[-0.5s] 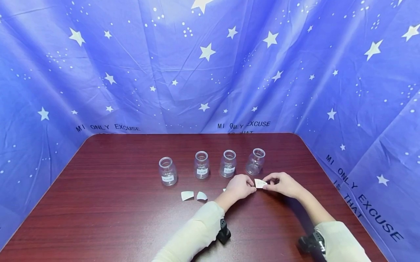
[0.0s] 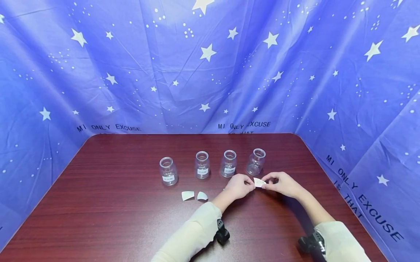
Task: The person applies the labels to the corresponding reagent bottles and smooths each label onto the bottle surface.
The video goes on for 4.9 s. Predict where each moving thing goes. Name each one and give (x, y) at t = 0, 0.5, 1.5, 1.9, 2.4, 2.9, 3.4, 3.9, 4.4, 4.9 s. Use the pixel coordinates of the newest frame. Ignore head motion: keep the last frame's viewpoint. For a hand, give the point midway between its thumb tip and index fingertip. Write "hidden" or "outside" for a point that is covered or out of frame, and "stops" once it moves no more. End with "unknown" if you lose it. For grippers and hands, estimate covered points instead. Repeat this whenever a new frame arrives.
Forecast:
white adhesive label: (259, 183) (259, 181) (256, 180) (257, 181) (258, 179) (261, 175) (265, 174) (262, 175) (260, 176) (256, 176)
glossy label backing paper: (259, 183) (259, 181) (257, 183) (257, 184) (255, 182) (254, 180) (255, 185) (252, 190) stops
left hand: (257, 188) (256, 187) (258, 183) (257, 184) (254, 187) (252, 187) (253, 191) (251, 197) (251, 197) (253, 185)
right hand: (266, 186) (265, 183) (259, 182) (263, 182) (267, 178) (271, 175) (276, 174) (273, 175) (271, 176) (267, 176)

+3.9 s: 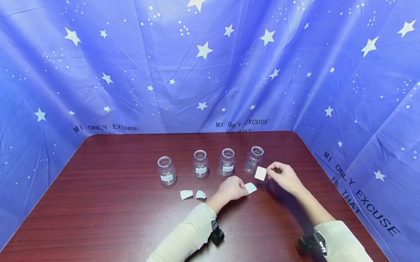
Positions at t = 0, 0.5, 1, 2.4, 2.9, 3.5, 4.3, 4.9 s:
white adhesive label: (261, 173) (258, 174) (255, 174) (249, 174) (248, 173) (248, 173) (254, 173) (257, 172)
left hand: (249, 195) (250, 195) (251, 183) (250, 173) (249, 174) (246, 176) (252, 174) (254, 174)
right hand: (271, 173) (269, 173) (265, 174) (256, 176) (254, 178) (255, 179) (263, 175) (265, 174)

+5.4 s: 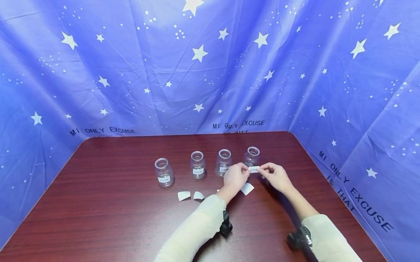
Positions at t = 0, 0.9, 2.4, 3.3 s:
right hand: (262, 171) (262, 168) (260, 161) (262, 161)

